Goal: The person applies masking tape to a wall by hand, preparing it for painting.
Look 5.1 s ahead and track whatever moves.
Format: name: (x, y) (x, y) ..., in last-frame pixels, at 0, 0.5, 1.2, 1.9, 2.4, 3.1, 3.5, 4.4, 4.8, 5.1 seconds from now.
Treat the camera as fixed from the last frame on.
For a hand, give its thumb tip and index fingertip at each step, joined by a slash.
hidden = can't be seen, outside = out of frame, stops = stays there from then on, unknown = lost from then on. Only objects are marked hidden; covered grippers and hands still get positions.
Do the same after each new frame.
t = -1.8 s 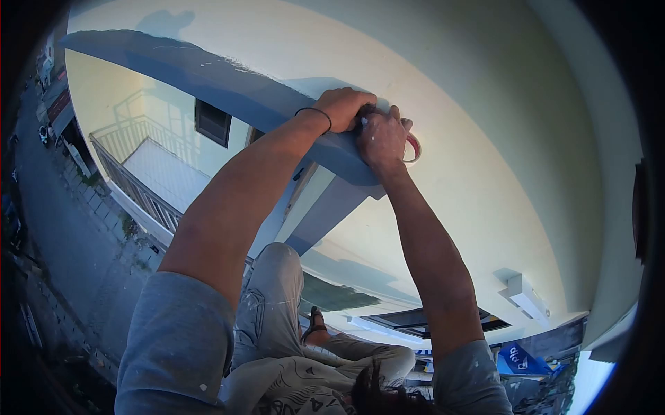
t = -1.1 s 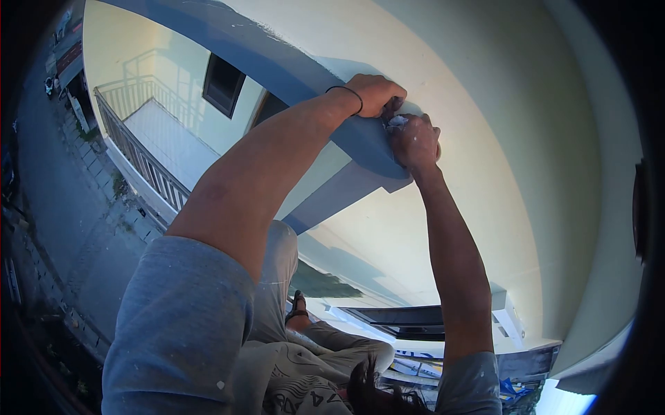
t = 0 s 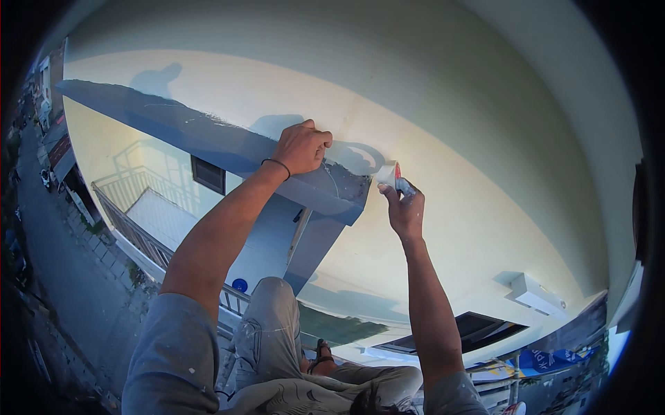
masking tape roll with red core: (390, 175) (371, 347) (379, 353) (382, 354) (372, 352) (371, 353) (371, 353) (366, 355) (364, 354) (365, 343)
left hand: (317, 148)/(324, 149) (361, 91)/(387, 67) (389, 51)/(413, 32) (322, 392)/(325, 386) (318, 410)/(310, 409) (301, 408)/(295, 404) (311, 411)/(309, 407) (308, 411)/(311, 409) (306, 408)/(312, 405) (312, 405)/(316, 401)
right hand: (379, 186)/(387, 188) (380, 343)/(377, 338) (389, 348)/(378, 354) (400, 352)/(386, 350) (389, 347)/(373, 351) (388, 346)/(371, 354) (390, 343)/(373, 352) (386, 344)/(369, 351) (382, 343)/(367, 351) (380, 334)/(367, 342)

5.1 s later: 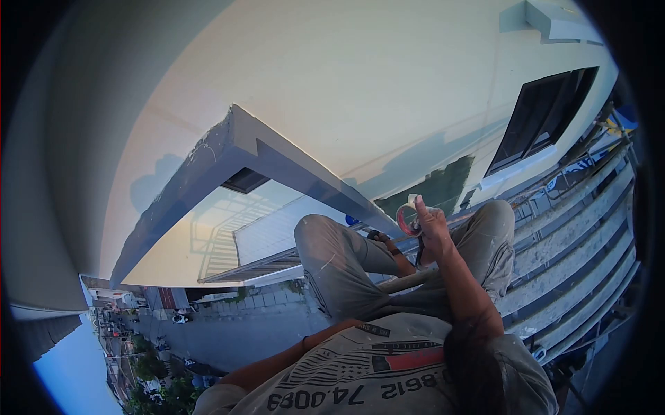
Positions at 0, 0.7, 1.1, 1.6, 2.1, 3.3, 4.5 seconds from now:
masking tape roll with red core: (409, 219) (382, 206) (371, 193) (363, 183) (362, 184) (346, 214) (369, 219)
left hand: (357, 337)/(374, 325) (362, 215)/(365, 193) (336, 188)/(334, 186) (327, 175)/(326, 172) (296, 171)/(292, 148) (304, 197)/(304, 193) (334, 214)/(336, 217)
right hand: (417, 198)/(414, 215) (368, 219)/(387, 210) (371, 220)/(376, 201) (385, 206)/(383, 185) (375, 207)/(372, 189) (364, 240)/(362, 221) (385, 227)/(378, 212)

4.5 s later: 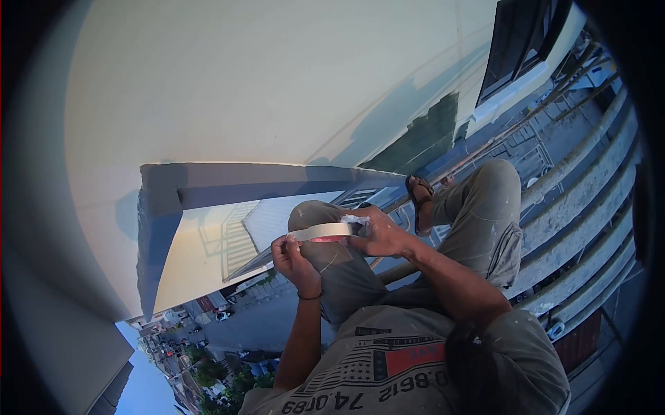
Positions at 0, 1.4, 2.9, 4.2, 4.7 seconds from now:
masking tape roll with red core: (329, 232) (329, 233) (210, 177) (283, 162) (281, 164)
left hand: (289, 237)/(293, 238) (289, 236)/(295, 239) (124, 183)/(127, 188) (135, 169)/(136, 179) (137, 167)/(137, 176)
right hand: (348, 241)/(337, 222) (347, 242)/(342, 232) (223, 192)/(217, 169) (293, 160)/(293, 159) (291, 161)/(290, 160)

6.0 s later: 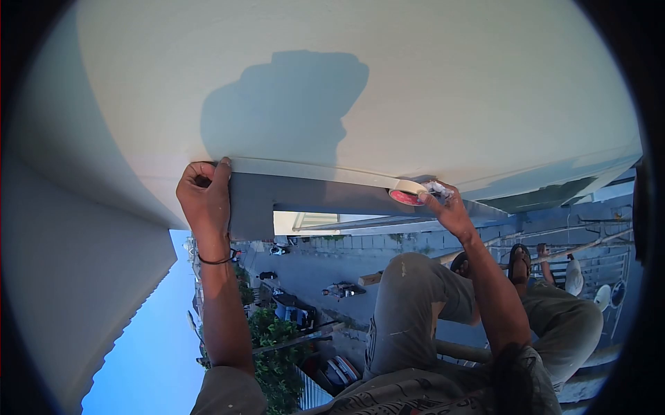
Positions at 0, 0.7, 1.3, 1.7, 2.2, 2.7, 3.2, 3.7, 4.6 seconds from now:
masking tape roll with red core: (408, 193) (417, 202) (442, 218) (446, 216) (461, 215) (465, 207) (451, 197) (447, 195) hidden
left hand: (223, 159)/(218, 175) (225, 158)/(215, 183) (223, 157)/(215, 183) (221, 157)/(214, 182) (221, 157)/(214, 182) (219, 159)/(214, 183) (220, 158)/(213, 184) (218, 157)/(214, 183) (226, 153)/(217, 156)
right hand: (420, 194)/(418, 192) (433, 198)/(431, 200) (437, 225)/(446, 211) (454, 219)/(458, 217) (464, 228)/(469, 220) (455, 207)/(463, 205) (443, 199)/(452, 201) (441, 197)/(451, 201) (480, 225)/(487, 234)

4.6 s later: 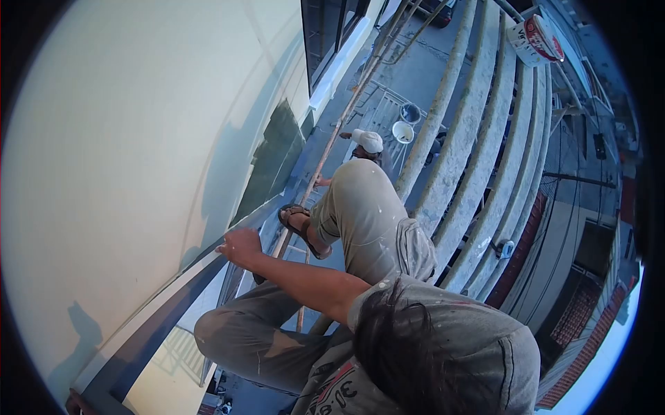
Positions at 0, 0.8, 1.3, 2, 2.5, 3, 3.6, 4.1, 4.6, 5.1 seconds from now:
masking tape roll with red core: hidden hidden (254, 275) (198, 255) (193, 259) stops

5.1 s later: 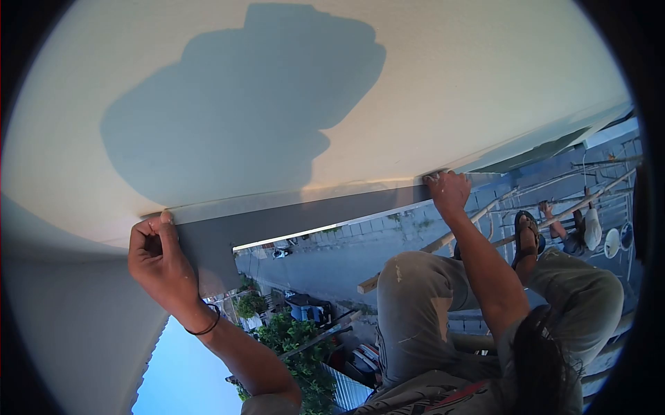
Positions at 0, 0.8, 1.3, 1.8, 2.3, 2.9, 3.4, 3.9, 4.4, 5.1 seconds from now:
left hand: (163, 213)/(169, 225) (162, 212)/(166, 225) (162, 212)/(166, 225) (159, 212)/(165, 227) (161, 213)/(165, 226) (145, 233)/(141, 237) (268, 259)/(255, 204) (269, 255)/(258, 201) (269, 253)/(263, 197) (269, 254)/(263, 198)

